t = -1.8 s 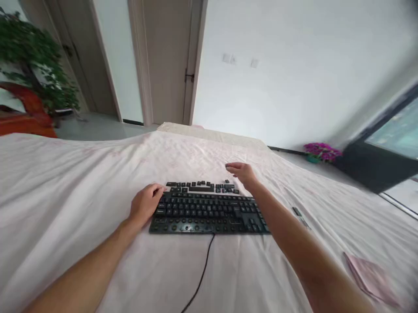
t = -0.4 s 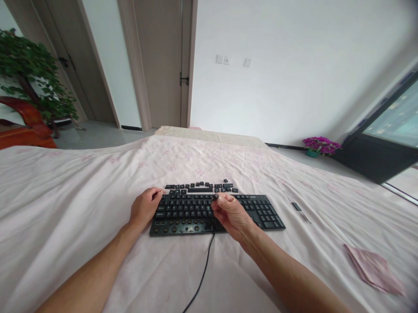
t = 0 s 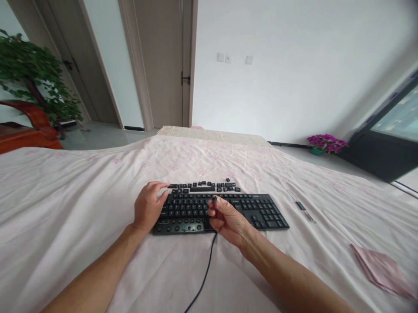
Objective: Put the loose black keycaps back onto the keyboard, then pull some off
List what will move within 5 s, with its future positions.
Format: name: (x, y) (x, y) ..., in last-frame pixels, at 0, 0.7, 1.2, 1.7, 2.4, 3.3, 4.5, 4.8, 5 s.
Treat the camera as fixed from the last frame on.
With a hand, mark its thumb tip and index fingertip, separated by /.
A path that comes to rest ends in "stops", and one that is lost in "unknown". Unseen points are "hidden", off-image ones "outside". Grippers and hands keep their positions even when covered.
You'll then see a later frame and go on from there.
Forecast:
small black keycap: (214, 199) (201, 212) (198, 210) (201, 212) (205, 212) hidden hidden hidden hidden
left hand: (169, 191)/(171, 187) (199, 215)/(199, 210) (194, 210)/(197, 207) (198, 213)/(201, 208) (203, 213)/(206, 209) (172, 188)/(174, 187) (166, 191)/(169, 191) stops
right hand: (215, 202)/(215, 204) (203, 214)/(201, 216) (202, 211)/(200, 216) (205, 214)/(197, 215) (205, 216)/(200, 215) (233, 205)/(231, 203) (231, 215)/(233, 219) stops

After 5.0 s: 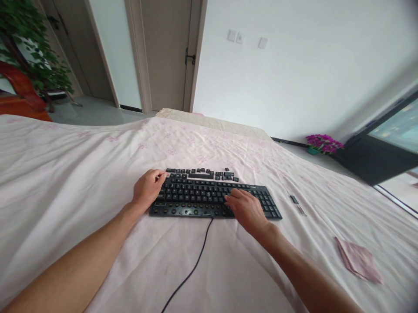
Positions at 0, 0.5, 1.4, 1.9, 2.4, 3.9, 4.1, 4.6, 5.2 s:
right hand: (229, 201)/(229, 205) (229, 200)/(228, 203) (228, 200)/(228, 204) (228, 201)/(229, 206) (228, 201)/(227, 203) (242, 173)/(238, 172) (233, 172)/(228, 170) (220, 197)/(208, 197) (219, 195)/(209, 194)

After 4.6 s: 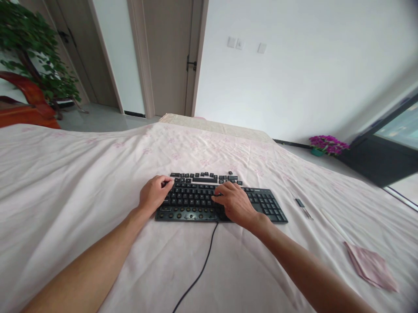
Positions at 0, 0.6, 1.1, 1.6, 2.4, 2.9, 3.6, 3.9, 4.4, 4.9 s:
small black keycap: (231, 173) (231, 173) (231, 173) (231, 173) (231, 173) (230, 173) (212, 173) (202, 188) (201, 192) (201, 194)
left hand: (172, 181)/(172, 182) (172, 181)/(172, 182) (172, 181)/(172, 182) (171, 182)/(172, 182) (171, 181)/(172, 182) (172, 181)/(172, 182) (187, 183)/(188, 176) (200, 191)/(203, 183) (202, 196)/(199, 188) (203, 199)/(199, 191)
right hand: (224, 201)/(212, 201) (224, 199)/(213, 198) (223, 200)/(211, 198) (220, 203)/(204, 198) (223, 194)/(209, 193) (235, 172)/(233, 170) (215, 171)/(210, 170) (204, 188)/(202, 187) (207, 193)/(199, 192) (204, 190)/(198, 196)

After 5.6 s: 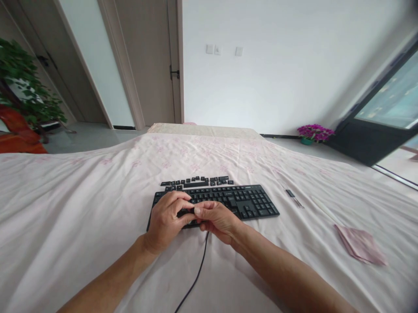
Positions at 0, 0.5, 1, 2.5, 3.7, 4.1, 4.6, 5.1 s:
left hand: (195, 211)/(191, 208) (162, 186)/(162, 183) (161, 188)/(161, 186) (157, 187)/(158, 188) stops
right hand: (193, 211)/(194, 213) (233, 204)/(231, 201) (228, 204)/(225, 202) (229, 204)/(225, 204) (229, 204)/(226, 203) (235, 212)/(225, 201) (237, 211)/(224, 202) (236, 210)/(224, 205)

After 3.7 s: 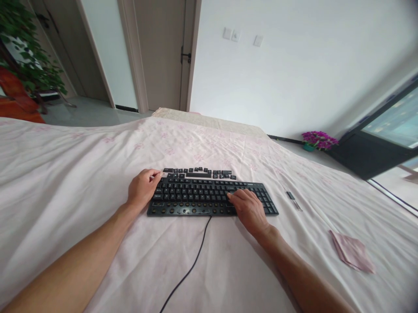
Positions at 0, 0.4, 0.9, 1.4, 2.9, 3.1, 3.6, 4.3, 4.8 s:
small black keycap: hidden hidden hidden hidden (225, 200) (212, 203) (204, 199) (200, 197) (200, 195)
left hand: (161, 174)/(161, 175) (161, 174)/(161, 176) (160, 175)/(161, 176) (160, 175)/(161, 176) (171, 177)/(173, 175) (203, 200)/(204, 194) (199, 201)/(204, 199) (202, 199)/(197, 198) (199, 195)/(197, 196)
right hand: (231, 198)/(228, 197) (236, 207)/(228, 195) (238, 206)/(227, 196) (238, 205)/(226, 198) (229, 201)/(225, 199) (215, 201)/(210, 201) (206, 201)/(203, 199) (204, 204)/(198, 194) (204, 198)/(199, 191)

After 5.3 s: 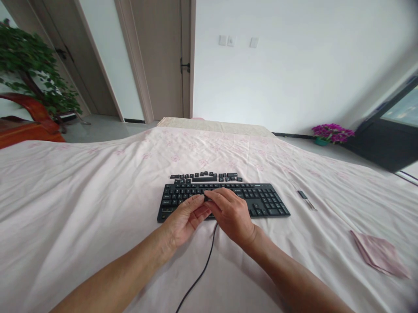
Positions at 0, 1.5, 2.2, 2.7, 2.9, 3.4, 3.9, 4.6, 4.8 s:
left hand: (202, 198)/(203, 200) (208, 204)/(210, 199) (205, 208)/(209, 201) (205, 207)/(209, 201) (205, 206)/(207, 200) (208, 209)/(211, 205) (208, 209)/(210, 204) (204, 205)/(208, 201) (203, 205)/(208, 201)
right hand: (209, 201)/(204, 193) (214, 204)/(212, 207) (215, 208)/(212, 212) (213, 206)/(212, 211) (211, 204)/(209, 210) (204, 209)/(207, 210) (206, 208)/(208, 211) (210, 204)/(208, 208) (210, 204)/(207, 208)

